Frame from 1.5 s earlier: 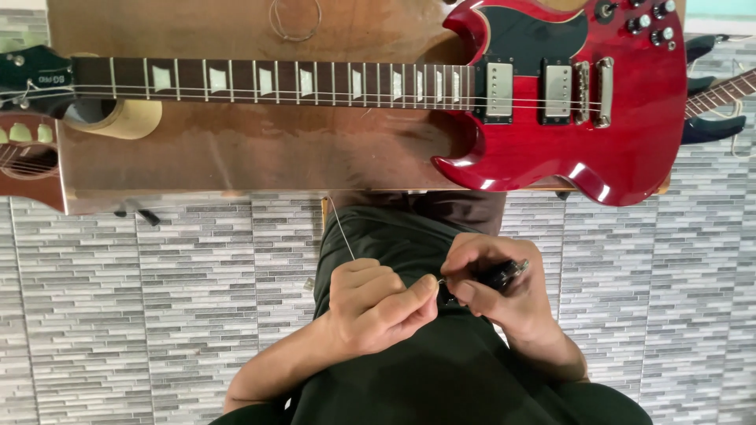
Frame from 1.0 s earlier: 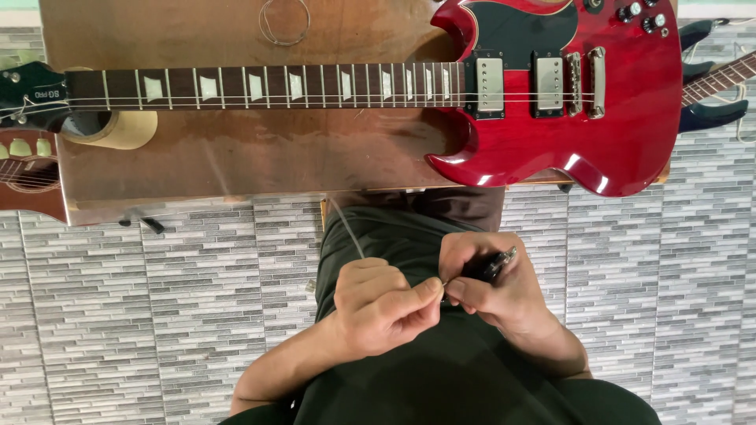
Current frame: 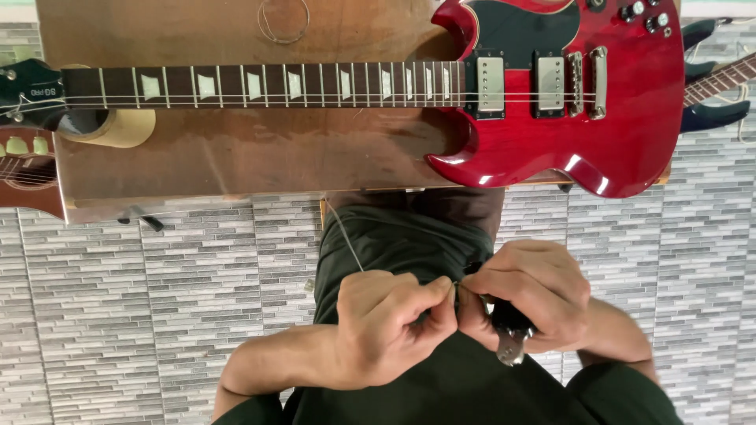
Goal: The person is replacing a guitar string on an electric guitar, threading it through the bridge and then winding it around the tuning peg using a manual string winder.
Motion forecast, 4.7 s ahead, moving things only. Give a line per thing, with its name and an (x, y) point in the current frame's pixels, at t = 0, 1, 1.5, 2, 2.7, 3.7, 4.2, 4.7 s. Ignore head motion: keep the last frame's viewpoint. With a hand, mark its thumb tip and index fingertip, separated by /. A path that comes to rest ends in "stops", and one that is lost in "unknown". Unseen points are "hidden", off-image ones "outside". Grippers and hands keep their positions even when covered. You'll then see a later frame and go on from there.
loose guitar string: (351, 248) (377, 236) (381, 233) (372, 240) (366, 238) (373, 238) (357, 241) (366, 244)
black string winder and cutter tool: (509, 329) (526, 294) (539, 313) (557, 333) (556, 330) (540, 324) (554, 366) (525, 331)
left hand: (446, 283)/(437, 291) (464, 320)/(452, 323) (462, 322)/(451, 327) (458, 315)/(450, 322) (454, 311)/(445, 318) (458, 322)/(445, 323) (457, 313)/(436, 322) (457, 324)/(441, 330)
right hand: (467, 280)/(473, 286) (468, 303)/(481, 303) (474, 307)/(487, 309) (488, 306)/(497, 317) (477, 311)/(483, 305) (474, 308)/(486, 309) (477, 316)/(487, 315) (470, 306)/(479, 309)

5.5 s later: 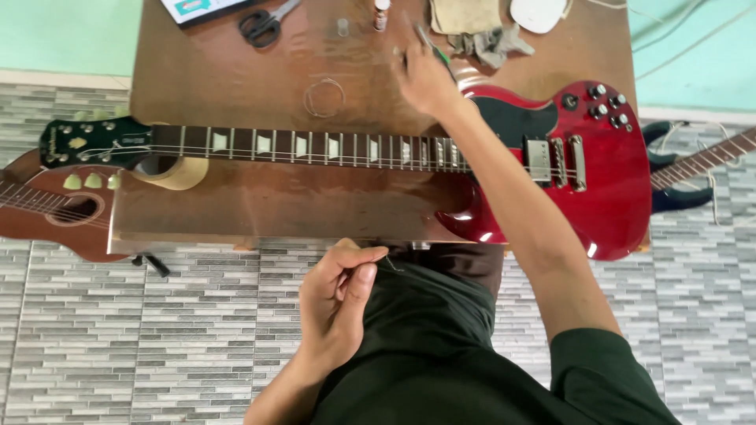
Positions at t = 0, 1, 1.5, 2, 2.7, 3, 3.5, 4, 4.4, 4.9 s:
loose guitar string: (389, 260) (452, 269) (462, 299) (461, 282) (375, 266) stops
black string winder and cutter tool: (486, 81) (411, 107) stops
left hand: (369, 268)/(385, 256) (439, 272)/(445, 267) (449, 297)/(445, 300) (451, 282)/(448, 283) (457, 304)/(455, 301) (458, 307)/(456, 302) (458, 301)/(455, 296) (463, 316)/(460, 307) stops
right hand: (397, 62)/(407, 59) (459, 278)/(470, 277) (471, 288)/(481, 286) (473, 286)/(483, 292) (472, 296)/(482, 297) (479, 308)/(488, 308) (491, 310)/(497, 309) (477, 316)/(480, 316) (484, 300)/(487, 296) (495, 339)/(501, 334)

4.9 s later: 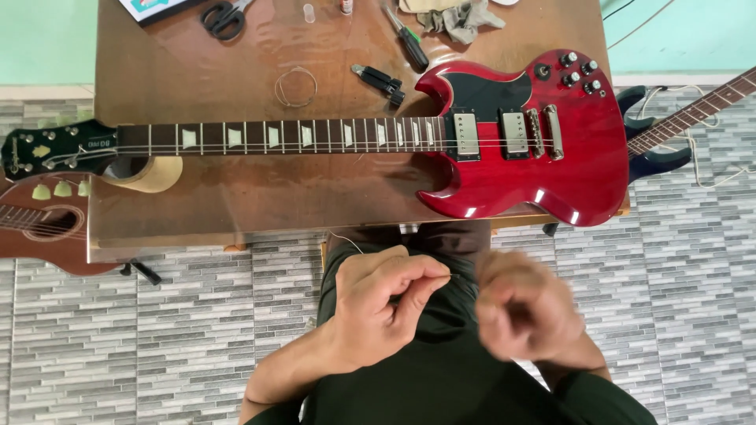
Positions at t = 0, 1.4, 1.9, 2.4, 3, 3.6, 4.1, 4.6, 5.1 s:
left hand: (442, 276)/(440, 270) (438, 281)/(437, 275) (438, 283)/(438, 276) (442, 283)/(439, 276) (446, 294)/(444, 287) (441, 294)/(436, 291) (440, 293)/(430, 293) (439, 294)/(420, 294) (446, 303)/(429, 304)
right hand: (476, 299)/(481, 294) (481, 259)/(487, 266) (461, 325)/(466, 319) (499, 338)/(466, 259) (463, 295)/(453, 296) (468, 316)/(471, 307) (464, 312)/(462, 303) (462, 322)/(466, 316) (464, 343)/(461, 329)

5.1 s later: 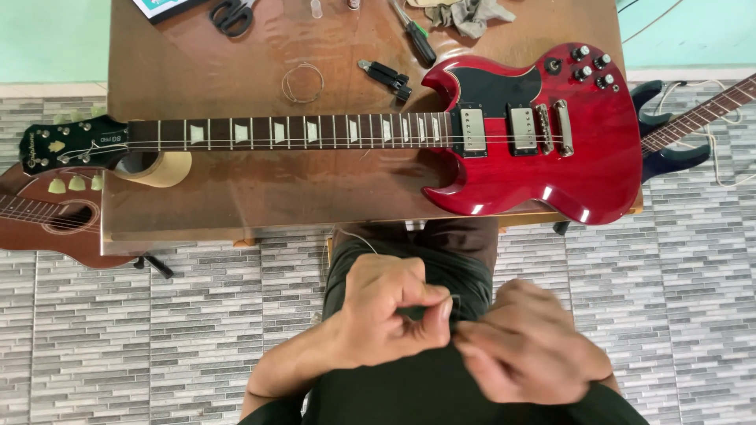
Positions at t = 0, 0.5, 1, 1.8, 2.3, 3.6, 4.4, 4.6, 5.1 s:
loose guitar string: (365, 242) (379, 248) (372, 255) (372, 259) (362, 253) (373, 247) (384, 257) (370, 252) (378, 256)
left hand: (449, 302)/(431, 302) (452, 320)/(431, 318) (455, 331)/(438, 330) (455, 333)/(436, 335) (449, 318)/(426, 324) (459, 309)/(440, 311) (465, 334)/(451, 335) (459, 295)/(440, 301) (457, 320)/(442, 317)
right hand: (466, 342)/(463, 328) (458, 322)/(460, 320) (471, 294)/(471, 296) (480, 292)/(480, 294) (505, 340)/(511, 337) (515, 344)/(513, 350) (480, 268)/(485, 273) (505, 376)/(490, 379) (574, 277)/(566, 241)

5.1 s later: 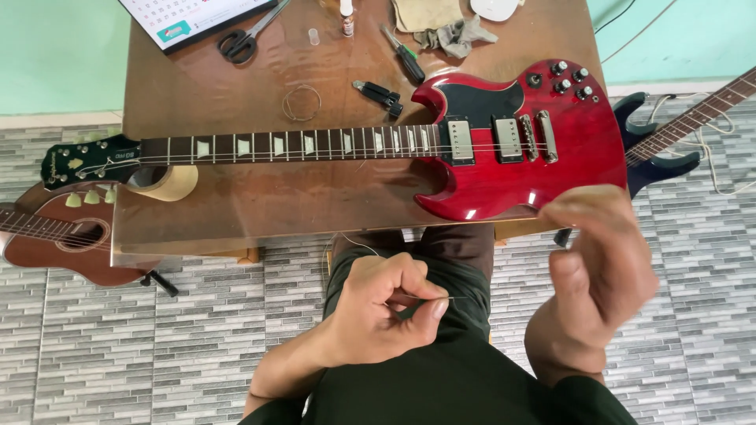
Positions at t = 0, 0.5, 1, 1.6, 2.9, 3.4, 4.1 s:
loose guitar string: (366, 247) (363, 242) (369, 241) (356, 242) (344, 244) stops
left hand: (442, 304)/(428, 302) (445, 293)/(436, 293) (440, 310)/(431, 308) (438, 294)/(421, 295) (424, 268)/(406, 275) (423, 276)/(405, 283) (435, 292)/(416, 295)
right hand: (544, 254)/(537, 223) (457, 312)/(452, 304) (458, 285)/(456, 286) (447, 271)/(445, 268) (449, 302)/(449, 296) (448, 310)/(446, 303) (445, 245)/(438, 238)

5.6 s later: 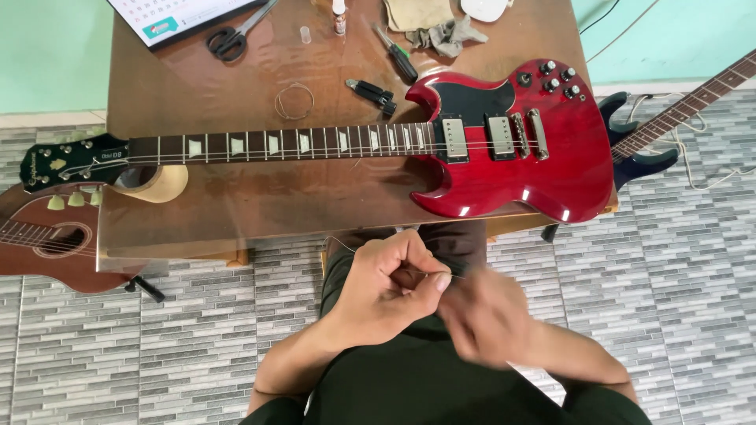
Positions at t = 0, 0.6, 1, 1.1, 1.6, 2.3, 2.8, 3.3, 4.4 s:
loose guitar string: (346, 246) (342, 249) (341, 257) (341, 258) (337, 258) (343, 257) (342, 253) (339, 255) (445, 261)
left hand: (444, 278)/(438, 280) (442, 281)/(423, 285) (440, 272)/(422, 279) (442, 265)/(424, 274) (436, 270)/(419, 278) (446, 285)/(425, 288) (444, 282)/(424, 287) (437, 275)/(421, 282) (430, 257)/(423, 260)
right hand: (452, 304)/(449, 291) (471, 224)/(469, 225) (450, 225)/(449, 228) (477, 235)/(472, 237) (484, 310)/(477, 303) (462, 232)/(459, 232) (485, 224)/(482, 226) (493, 259)/(495, 258) (470, 336)/(471, 315)

